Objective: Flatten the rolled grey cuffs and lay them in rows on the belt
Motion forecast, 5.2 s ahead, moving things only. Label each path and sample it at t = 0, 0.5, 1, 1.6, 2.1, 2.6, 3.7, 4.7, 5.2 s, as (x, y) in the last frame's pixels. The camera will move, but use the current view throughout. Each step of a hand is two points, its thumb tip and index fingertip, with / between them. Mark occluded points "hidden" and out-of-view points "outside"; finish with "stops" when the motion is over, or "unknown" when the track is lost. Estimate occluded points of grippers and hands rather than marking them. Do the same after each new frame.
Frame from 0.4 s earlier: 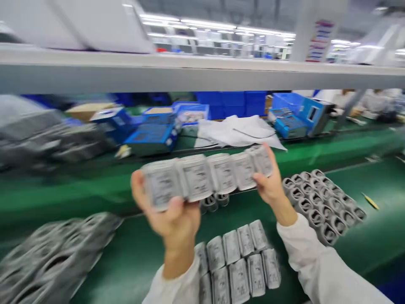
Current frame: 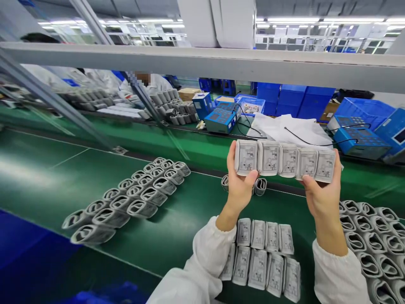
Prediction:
left hand: (255, 169)/(234, 143) (245, 163)/(242, 142) (249, 168)/(241, 140) (244, 167)/(241, 141) (255, 173)/(241, 141) (256, 170)/(234, 140) (258, 178)/(232, 141) (256, 175)/(234, 141) (255, 175)/(233, 140)

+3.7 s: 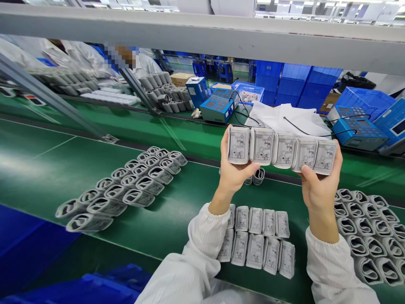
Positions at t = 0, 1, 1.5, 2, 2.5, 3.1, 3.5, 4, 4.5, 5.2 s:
row of five grey cuffs: (285, 150) (282, 151) (282, 151) (280, 151) (280, 151) (280, 151) (279, 151) (278, 150) (276, 149) (275, 149)
left hand: (257, 167)/(230, 128) (255, 164)/(232, 129) (254, 164)/(231, 128) (253, 163)/(230, 128) (253, 163)/(229, 128) (252, 163)/(230, 128) (252, 162)/(230, 128) stops
right hand: (299, 166)/(332, 140) (300, 166)/(331, 140) (300, 166)/(326, 140) (298, 168)/(329, 141) (298, 169)/(327, 141) (300, 167)/(327, 140) (300, 168)/(330, 141) (297, 170)/(331, 141) (291, 172)/(331, 141) (286, 173)/(330, 141)

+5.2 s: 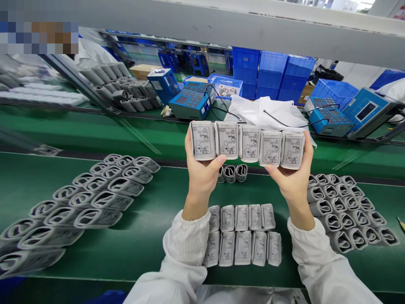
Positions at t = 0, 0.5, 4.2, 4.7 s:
right hand: (263, 167)/(303, 130) (264, 166)/(302, 131) (275, 166)/(290, 139) (286, 160)/(297, 138)

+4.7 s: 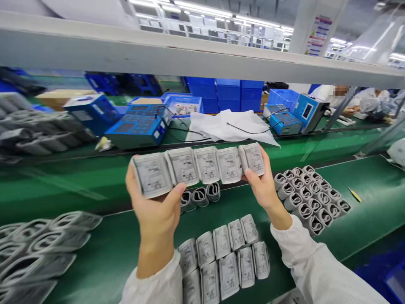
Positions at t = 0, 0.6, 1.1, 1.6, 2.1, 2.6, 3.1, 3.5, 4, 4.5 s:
row of five grey cuffs: (207, 165) (201, 166) (201, 165) (201, 167) (201, 166) (200, 167) (203, 182) (190, 226) stops
row of five grey cuffs: (221, 241) (221, 241) (221, 241) (221, 241) (221, 241) (221, 241) (221, 241) (221, 241) (222, 231) (230, 189)
right hand: (244, 169)/(254, 145) (244, 173)/(256, 145) (243, 173)/(257, 144) (241, 176)/(258, 143) (241, 176)/(257, 144) (240, 177)/(257, 145) (243, 182)/(250, 155) (233, 202)/(231, 187) (244, 214)/(248, 215) (271, 160)/(272, 168)

